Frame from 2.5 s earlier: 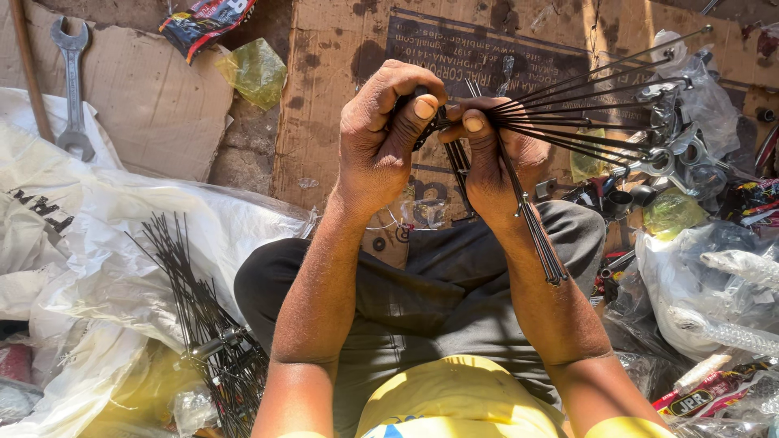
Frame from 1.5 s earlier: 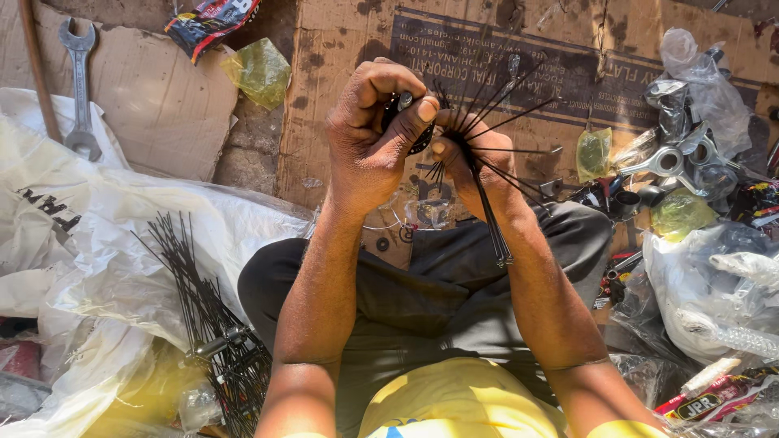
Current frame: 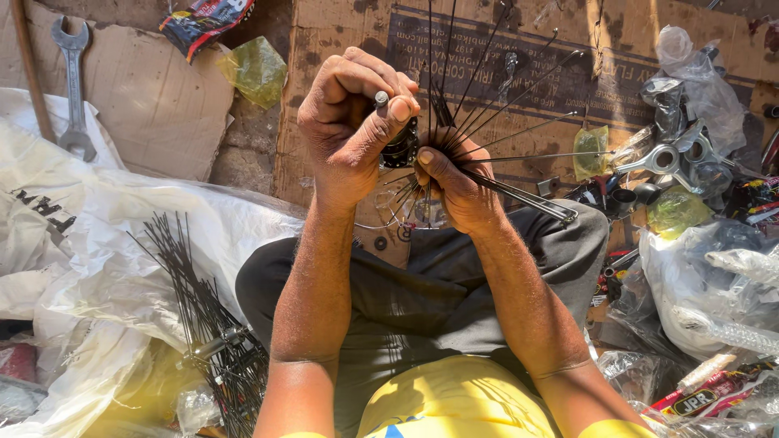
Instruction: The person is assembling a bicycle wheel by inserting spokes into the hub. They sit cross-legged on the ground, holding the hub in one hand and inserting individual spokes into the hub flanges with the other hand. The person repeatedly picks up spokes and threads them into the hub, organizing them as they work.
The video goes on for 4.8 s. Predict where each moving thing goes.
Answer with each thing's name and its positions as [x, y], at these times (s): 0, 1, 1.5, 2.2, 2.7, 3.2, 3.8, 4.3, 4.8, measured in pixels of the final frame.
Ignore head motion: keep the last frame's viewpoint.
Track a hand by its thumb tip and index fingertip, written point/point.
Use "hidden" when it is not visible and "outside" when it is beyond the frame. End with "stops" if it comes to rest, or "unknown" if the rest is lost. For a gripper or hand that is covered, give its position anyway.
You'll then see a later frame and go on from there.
black bicycle wheel hub: [396, 136] [389, 130] [385, 123] [387, 111] [383, 110] [388, 110] [394, 111] [411, 120] [408, 119]
bunch of black spokes: [463, 156] [470, 164] [490, 146] [497, 160] [488, 153] [487, 150] [485, 144] [525, 165] [494, 159]
left hand: [405, 104]/[388, 97] [377, 93]/[368, 81] [375, 93]/[371, 80] [418, 99]/[402, 92] [421, 99]/[403, 91] [417, 95]/[410, 81] [424, 99]/[417, 85] [435, 113]/[435, 96] [435, 112]/[435, 95]
right hand: [425, 148]/[416, 145] [427, 154]/[423, 141] [468, 136]/[467, 138] [465, 138]/[453, 129] [447, 127]/[444, 126] [450, 124]/[444, 117] [440, 121]/[440, 113] [489, 135]/[479, 117] [454, 133]/[452, 121]

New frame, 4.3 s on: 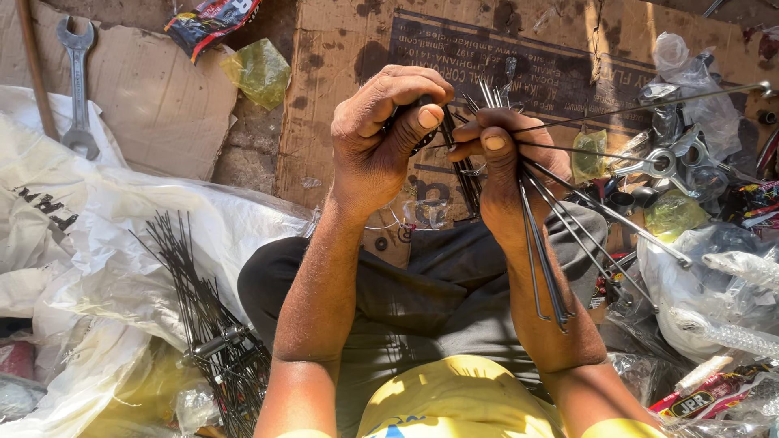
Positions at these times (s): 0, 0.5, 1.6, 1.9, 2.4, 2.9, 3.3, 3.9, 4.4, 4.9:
bunch of black spokes: [526, 164] [495, 158] [505, 149] [454, 114] [560, 117] [573, 128] [567, 125] [525, 123] [552, 115] [530, 106]
left hand: [438, 112]/[438, 95] [438, 111]/[438, 95] [455, 134]/[436, 119] [454, 132]/[436, 117] [449, 127]/[438, 104] [452, 126]/[442, 104] [452, 126]/[442, 104] [447, 121]/[440, 98] [447, 123]/[441, 97] [450, 125]/[446, 102]
right hand: [490, 134]/[480, 117] [455, 133]/[453, 121] [477, 154]/[471, 150] [443, 155]/[440, 156] [516, 133]/[508, 132] [518, 124]/[498, 116] [516, 119]/[499, 113] [480, 123]/[477, 119] [501, 115]/[491, 107] [484, 104]/[479, 94]

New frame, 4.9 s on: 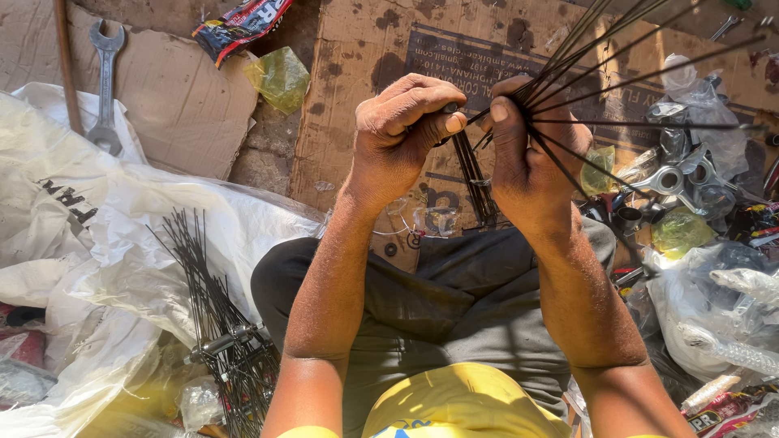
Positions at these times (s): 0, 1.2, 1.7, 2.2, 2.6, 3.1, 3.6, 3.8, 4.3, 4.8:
bunch of black spokes: [542, 107] [564, 112] [552, 104] [542, 120] [548, 110] [534, 107] [518, 110] [519, 108] [543, 110] [545, 108]
left hand: [464, 123]/[462, 100] [451, 105]/[448, 85] [463, 117]/[462, 99] [452, 102]/[451, 85] [456, 105]/[455, 86] [453, 104]/[453, 84] [454, 106]/[454, 85] [457, 107]/[455, 85] stops
right hand: [498, 103]/[494, 95] [522, 109]/[515, 113] [513, 94]/[506, 100] [493, 112]/[487, 114] [505, 101]/[495, 96] [492, 101]/[482, 93] [476, 103]/[477, 95] [482, 102]/[482, 96] [509, 97]/[505, 96] [513, 102]/[506, 99]

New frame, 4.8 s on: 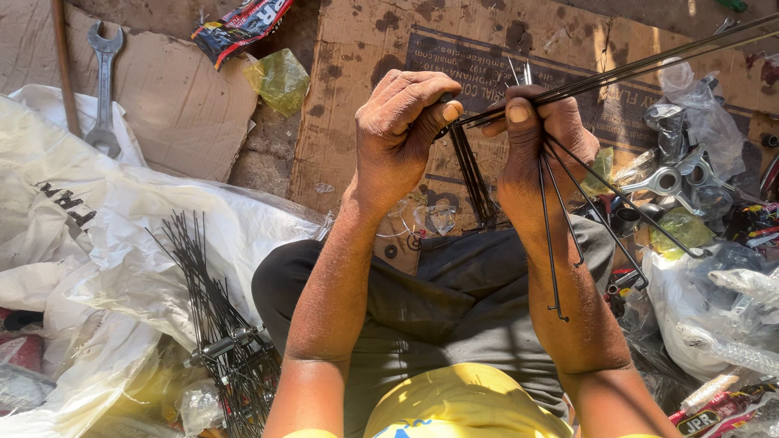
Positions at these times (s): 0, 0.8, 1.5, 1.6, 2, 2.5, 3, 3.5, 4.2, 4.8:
bunch of black spokes: [545, 109] [523, 118] [510, 137] [518, 119] [543, 104] [517, 101] [523, 98] [514, 119] [536, 123] [536, 134]
left hand: [462, 106]/[456, 85] [461, 110]/[458, 88] [448, 99]/[450, 83] [447, 96]/[448, 80] [452, 102]/[453, 87] [454, 107]/[456, 92] [452, 110]/[461, 93] [445, 102]/[452, 82] stops
right hand: [514, 103]/[506, 101] [481, 118]/[483, 107] [475, 131]/[470, 135] [491, 117]/[480, 119] [514, 93]/[503, 97] [483, 91]/[487, 85] [480, 89]/[484, 90] [471, 104]/[466, 100] [507, 90]/[494, 91] [487, 99]/[485, 100]

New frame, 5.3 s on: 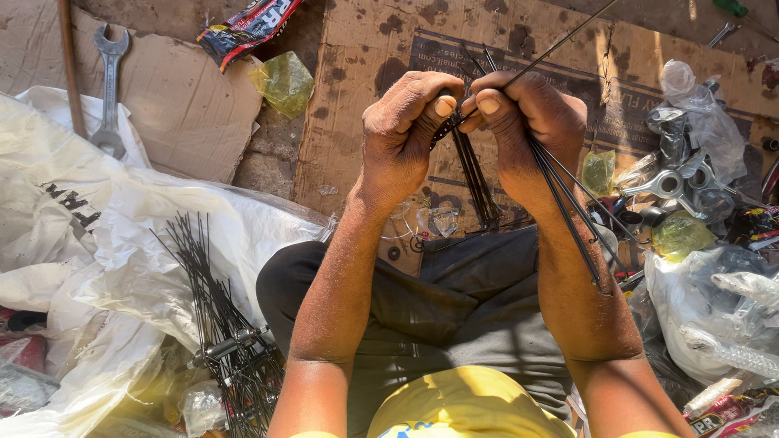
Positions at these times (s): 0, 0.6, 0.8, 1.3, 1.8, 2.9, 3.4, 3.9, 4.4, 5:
black bicycle wheel hub: [444, 117] [440, 123] [441, 123] [468, 152] [470, 149] [516, 232] [543, 303] [538, 304] [512, 272] [494, 169]
bunch of black spokes: [527, 128] [518, 143] [489, 156] [586, 148] [648, 188] [754, 277] [768, 377] [747, 368] [676, 270] hidden
left hand: [451, 100]/[456, 81] [451, 103]/[457, 90] [468, 119]/[462, 104] [499, 169]/[490, 135] [498, 166]/[489, 132] [538, 249]/[537, 213] [566, 315]/[563, 283] [556, 318]/[551, 283] [540, 284]/[538, 252] [520, 180]/[512, 145]
right hand: [481, 94]/[475, 89] [500, 126]/[489, 139] [465, 157]/[468, 160] [575, 142]/[561, 139] [663, 198]/[629, 169] [721, 278]/[668, 245] [711, 372]/[661, 328] [683, 362]/[635, 326] [594, 273]/[595, 260] [426, 205]/[426, 209]

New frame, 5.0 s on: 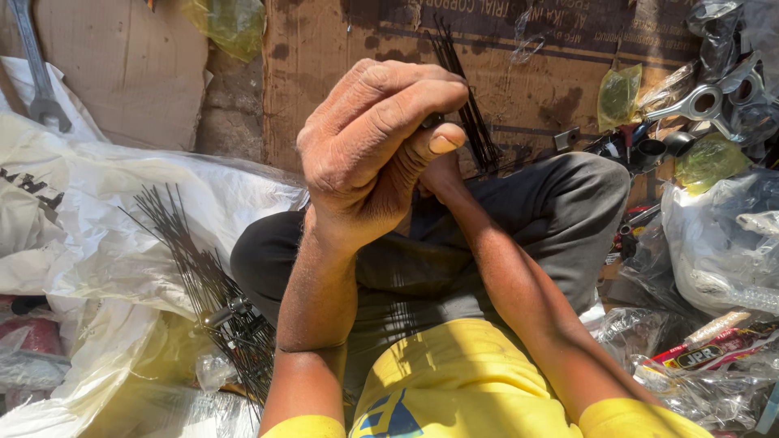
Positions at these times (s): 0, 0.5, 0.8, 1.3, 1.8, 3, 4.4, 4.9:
black bicycle wheel hub: [433, 122] [435, 105] [426, 105] [416, 86] [383, 80] [408, 102] [581, 108] [527, 273]
left hand: [469, 133]/[453, 88] [469, 118]/[450, 69] [463, 117]/[447, 74] [445, 103]/[438, 61] [414, 88]/[409, 49] [432, 127]/[437, 79] [399, 100]/[403, 91] [576, 130]/[556, 147]
right hand: [410, 140]/[410, 144] [415, 122]/[428, 106] [449, 88]/[460, 85] [503, 153]/[507, 155] [499, 170]/[505, 167] [387, 168]/[375, 118] [636, 146]/[633, 88] [550, 217]/[559, 176]

